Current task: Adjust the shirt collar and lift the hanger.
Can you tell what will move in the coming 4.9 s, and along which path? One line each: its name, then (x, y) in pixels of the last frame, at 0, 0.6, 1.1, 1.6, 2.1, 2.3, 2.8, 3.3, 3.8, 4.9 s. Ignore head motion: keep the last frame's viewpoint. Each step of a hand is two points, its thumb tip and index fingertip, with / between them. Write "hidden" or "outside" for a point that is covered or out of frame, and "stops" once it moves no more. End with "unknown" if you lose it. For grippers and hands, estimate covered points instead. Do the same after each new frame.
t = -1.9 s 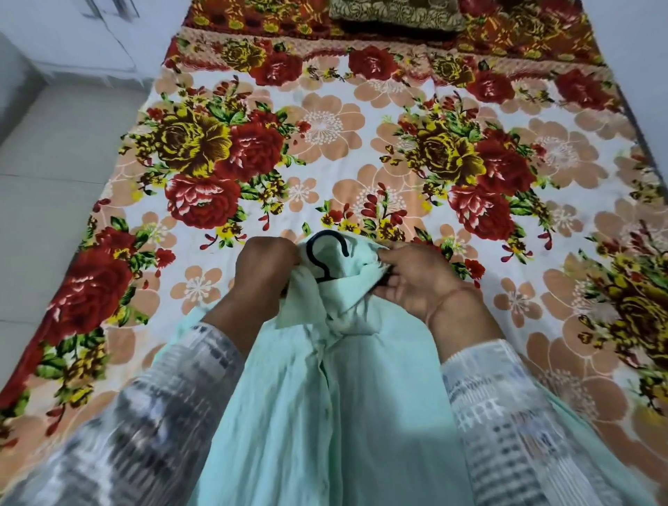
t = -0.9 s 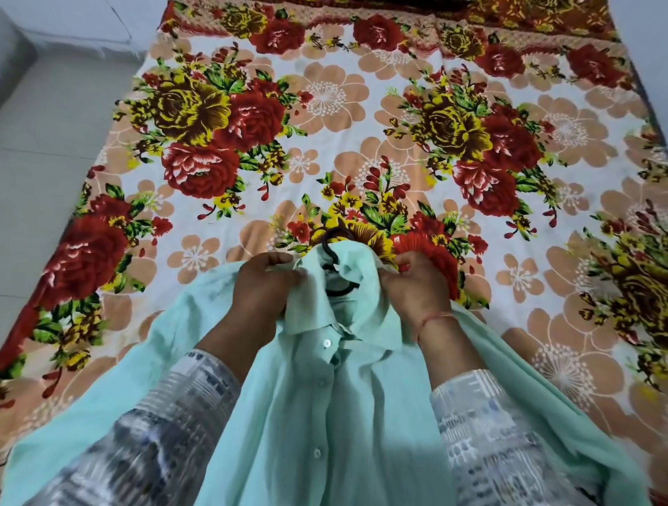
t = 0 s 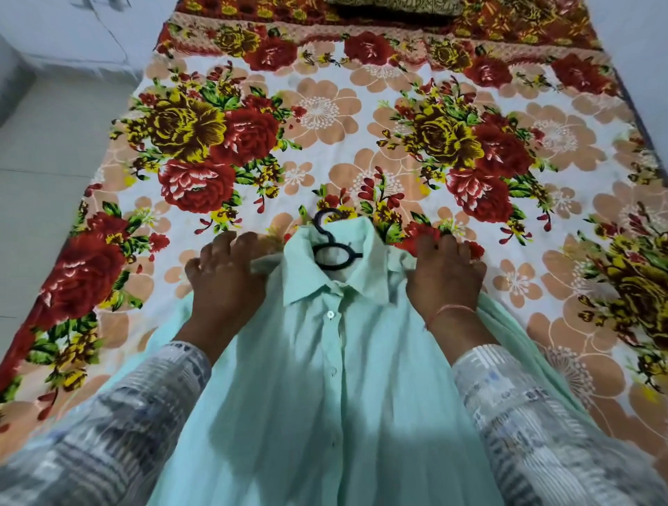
mint green shirt: (334, 396) (328, 403) (328, 391) (352, 409) hidden hidden hidden hidden hidden hidden
black plastic hanger: (334, 256) (326, 255) (328, 222) (360, 139) hidden hidden hidden hidden hidden hidden
left hand: (255, 272)/(249, 239) (339, 324)/(344, 309) (314, 287)/(313, 261) (372, 142)/(342, 114) unknown
right hand: (424, 269)/(427, 245) (330, 241)/(337, 224) (339, 219)/(341, 204) (348, 130)/(371, 115) unknown

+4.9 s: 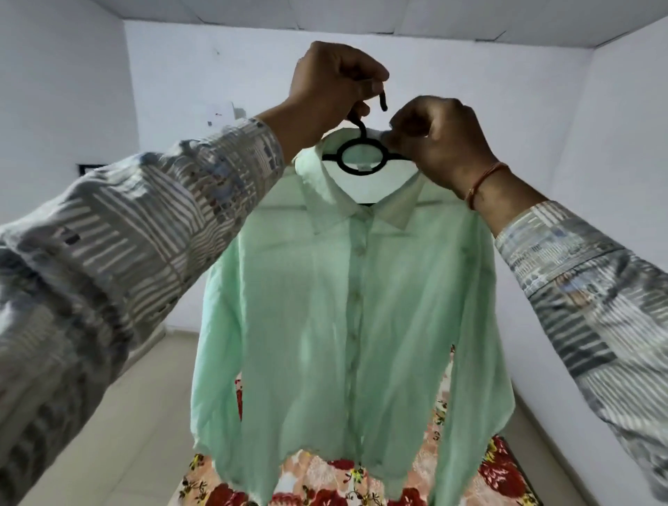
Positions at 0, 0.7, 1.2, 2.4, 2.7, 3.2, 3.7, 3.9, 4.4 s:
mint green shirt: (353, 323) (387, 315) (358, 344) (281, 404) (267, 413) (271, 435) outside outside hidden
black plastic hanger: (362, 157) (394, 165) (382, 173) (301, 220) (304, 208) (323, 215) (425, 216) outside hidden
left hand: (375, 93)/(378, 86) (343, 175)/(323, 185) (339, 178)/(300, 201) (226, 233)/(229, 220) (228, 222)/(239, 216) (244, 212)/(249, 217) (316, 223)/(320, 225) (534, 242)/(553, 241) unknown
right hand: (385, 133)/(392, 125) (413, 180)/(419, 160) (454, 189)/(447, 194) (354, 247)/(360, 234) (366, 233)/(373, 220) (395, 243)/(389, 234) (558, 260)/(557, 246) outside unknown

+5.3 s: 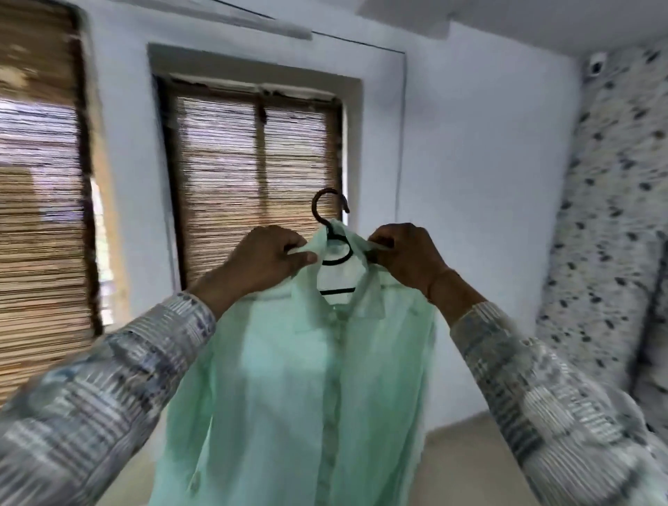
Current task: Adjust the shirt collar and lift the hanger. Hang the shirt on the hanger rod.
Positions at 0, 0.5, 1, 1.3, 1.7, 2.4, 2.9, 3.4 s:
mint green shirt: (318, 396) (505, 331) (584, 311) (599, 294) (623, 280) outside outside outside
black plastic hanger: (335, 248) (515, 249) (582, 245) (612, 231) (658, 228) outside outside outside
left hand: (327, 257)/(299, 268) (508, 261)/(500, 257) (583, 257)/(569, 254) (620, 241)/(611, 247) (664, 227)/(664, 245) outside outside outside
right hand: (373, 256)/(380, 254) (536, 251)/(530, 247) (585, 254)/(586, 253) (612, 249)/(605, 251) (644, 242)/(646, 247) outside outside outside

